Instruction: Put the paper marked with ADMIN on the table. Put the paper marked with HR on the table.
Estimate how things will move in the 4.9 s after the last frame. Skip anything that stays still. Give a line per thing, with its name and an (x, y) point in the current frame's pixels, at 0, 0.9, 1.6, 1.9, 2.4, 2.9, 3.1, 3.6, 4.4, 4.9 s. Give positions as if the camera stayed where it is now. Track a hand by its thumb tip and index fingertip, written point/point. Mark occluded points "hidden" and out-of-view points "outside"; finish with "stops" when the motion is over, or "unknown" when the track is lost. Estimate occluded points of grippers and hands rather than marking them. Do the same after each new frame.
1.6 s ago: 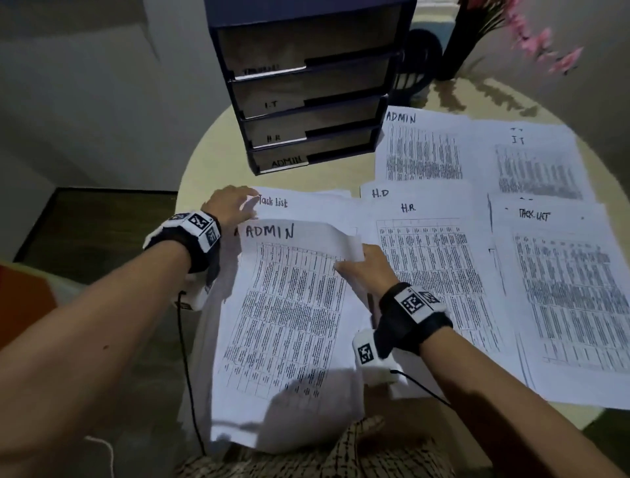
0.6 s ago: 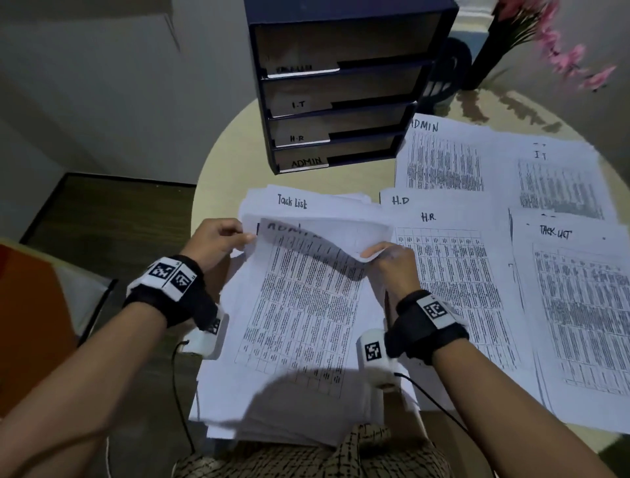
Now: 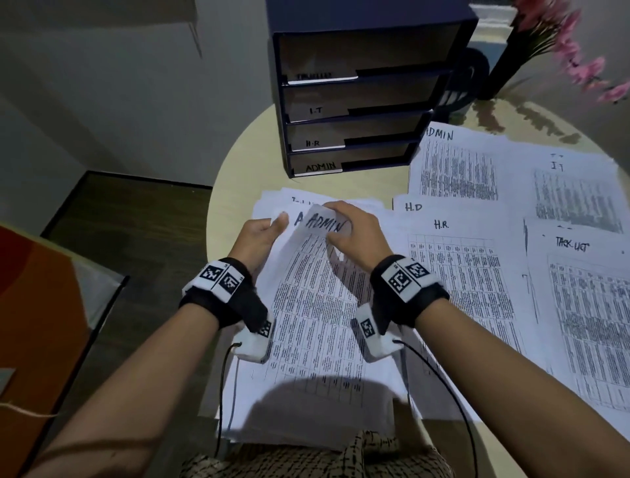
ADMIN paper sheets: (313, 315) (307, 337) (353, 231) (510, 102) (566, 73) (528, 111) (481, 154) (481, 162) (465, 174) (465, 174)
HR paper sheets: hidden (334, 298) (334, 298) (334, 298) (334, 298) (334, 298) (334, 298) (334, 298) (296, 345) (333, 323)
left hand: (291, 210)/(282, 236) (268, 227)/(251, 207) (308, 165)/(319, 168) (415, 147)/(414, 148) (431, 230)/(417, 214) (445, 213)/(448, 214) (448, 208)/(446, 208) (418, 186)/(411, 174) (294, 257)/(291, 232) (283, 238)/(266, 230)
right hand: (332, 234)/(324, 208) (336, 242)/(324, 236) (399, 236)/(399, 237) (576, 157)/(566, 145) (615, 88)/(619, 65) (564, 134)/(558, 128) (528, 178)/(521, 181) (502, 159)/(501, 145) (346, 272)/(354, 263) (388, 240)/(376, 235)

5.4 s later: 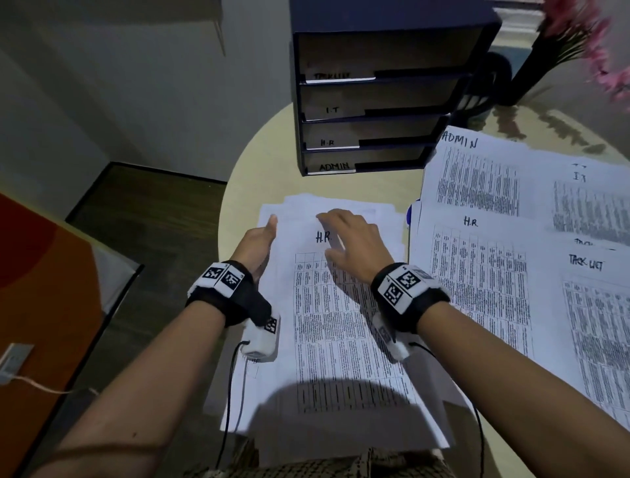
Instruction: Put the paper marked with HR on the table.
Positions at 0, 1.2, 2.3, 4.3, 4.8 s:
HR paper sheets: (340, 330) (322, 340) (322, 353) (585, 179) (479, 296)
left hand: (282, 210)/(286, 234) (299, 254)/(286, 261) (284, 253)/(286, 259) (452, 275)/(446, 280) (418, 281)/(412, 267)
right hand: (331, 247)/(320, 214) (329, 247)/(316, 219) (338, 300)/(335, 305) (622, 217)/(623, 216) (545, 295)/(549, 284)

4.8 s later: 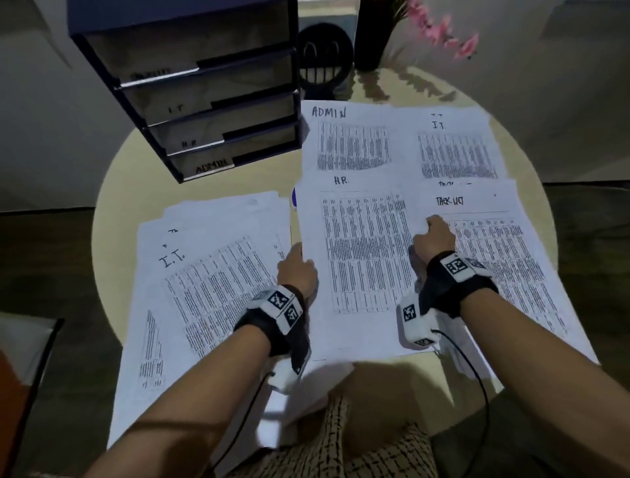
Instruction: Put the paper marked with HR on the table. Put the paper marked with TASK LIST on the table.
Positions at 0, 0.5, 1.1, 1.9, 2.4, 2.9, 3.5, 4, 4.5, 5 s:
Task List paper sheets: hidden hidden hidden (218, 258) (223, 254) (216, 259) (165, 183) (179, 114) (299, 78) (514, 148)
I.T. paper sheet: (224, 301) (233, 324) (215, 300) (224, 334) (220, 332) (223, 335) (219, 312) (232, 309) stops
left hand: (309, 259)/(305, 247) (188, 253)/(165, 243) (164, 250)/(150, 260) (151, 279)/(158, 268) (143, 249)/(147, 242) (108, 244)/(156, 272) (115, 233)/(120, 231) (19, 111)/(23, 89) outside/(233, 11) (462, 264)/(440, 251)
right hand: (421, 239)/(425, 228) (266, 244)/(266, 225) (279, 264)/(270, 265) (272, 261)/(267, 264) (274, 264)/(262, 266) (270, 264)/(249, 249) (292, 261)/(278, 258) (263, 141)/(278, 98) (371, 93)/(375, 79) (594, 134)/(598, 144)

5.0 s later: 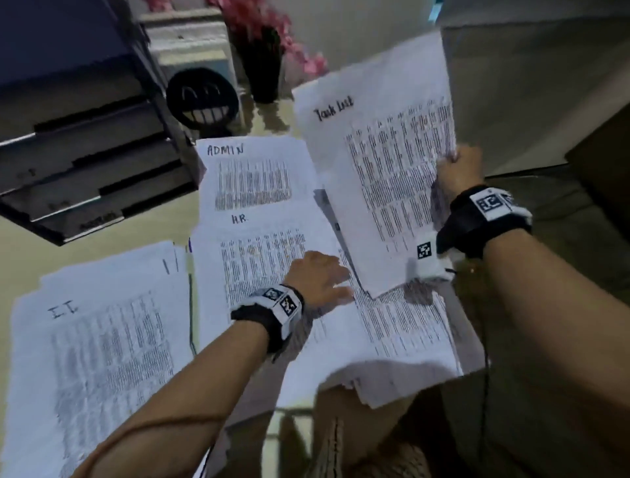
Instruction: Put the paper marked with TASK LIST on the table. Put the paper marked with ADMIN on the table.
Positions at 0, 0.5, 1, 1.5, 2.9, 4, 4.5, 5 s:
Task List paper sheets: (389, 172) (385, 289) (392, 279) (387, 277) stops
ADMIN paper sheet: hidden hidden hidden hidden hidden hidden (60, 315) (23, 259)
I.T. paper sheet: (108, 379) (108, 379) (108, 379) (108, 379) (88, 397) (78, 431) (70, 425) (90, 407)
left hand: (354, 292)/(341, 277) (340, 297)/(328, 297) (292, 264)/(285, 263) (64, 310)/(21, 311) (35, 339)/(40, 334) (16, 338)/(16, 350) outside/(29, 321) outside
right hand: (445, 157)/(444, 167) (419, 275)/(438, 265) (429, 263)/(452, 248) (198, 277)/(203, 263) (109, 282)/(120, 249) (56, 386)/(60, 379) (60, 352)/(23, 297) (78, 298)/(74, 295)

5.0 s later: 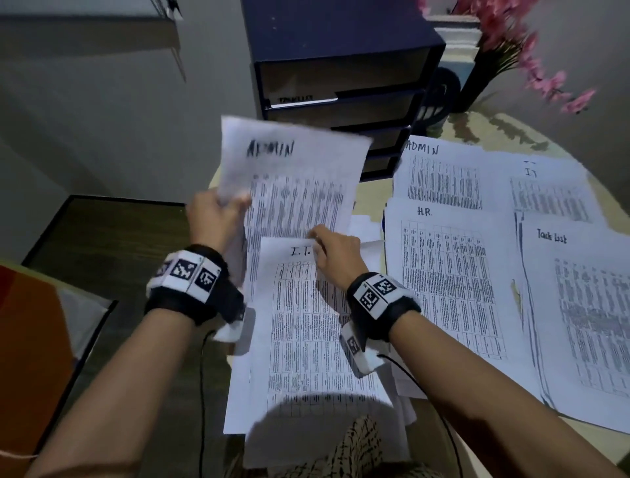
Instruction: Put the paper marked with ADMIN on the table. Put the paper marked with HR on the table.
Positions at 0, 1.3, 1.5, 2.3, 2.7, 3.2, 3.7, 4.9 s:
HR paper sheets: (451, 286) (450, 301) (456, 286) stops
ADMIN paper sheet: (293, 197) (505, 103) (475, 143) (461, 181) stops
H.R. paper sheets with punch holes: hidden hidden hidden hidden (313, 244) (303, 258) (292, 273) (292, 253)
I.T. paper sheet: (315, 335) (335, 319) (335, 319) (335, 319) (339, 352) (331, 345) (328, 364) (330, 343)
left hand: (248, 191)/(243, 201) (428, 223)/(435, 211) (438, 208)/(440, 197) (321, 223)/(308, 208) (289, 275)/(290, 265) (257, 276)/(255, 279) (256, 264)/(258, 258) (258, 248)/(265, 243)
right hand: (317, 241)/(309, 238) (539, 132)/(533, 129) (502, 191)/(500, 188) (405, 242)/(398, 233) (346, 287)/(333, 251) (353, 277)/(342, 262) (335, 293)/(329, 297) (317, 268)/(310, 256)

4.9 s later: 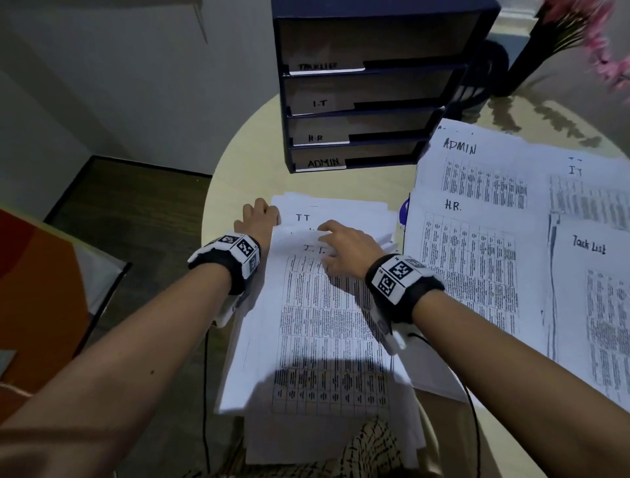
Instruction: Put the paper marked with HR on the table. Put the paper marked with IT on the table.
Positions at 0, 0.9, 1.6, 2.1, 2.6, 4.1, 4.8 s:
H.R. paper sheets with punch holes: (300, 237) (307, 261) (312, 89) (393, 133) (474, 263) (469, 284) (469, 284)
I.T. paper sheet: (330, 335) (325, 345) (322, 330) (322, 330) (322, 330) (315, 326) (311, 331)
left hand: (266, 228)/(274, 223) (302, 279)/(298, 274) (222, 66)/(228, 54) (301, 134)/(309, 133) (317, 248)/(302, 224) (258, 235)/(255, 241) (263, 212)/(271, 234)
right hand: (324, 256)/(318, 241) (348, 287)/(336, 279) (366, 184)/(377, 159) (454, 129)/(455, 118) (548, 255)/(540, 257) (348, 258)/(341, 252) (321, 249)/(310, 214)

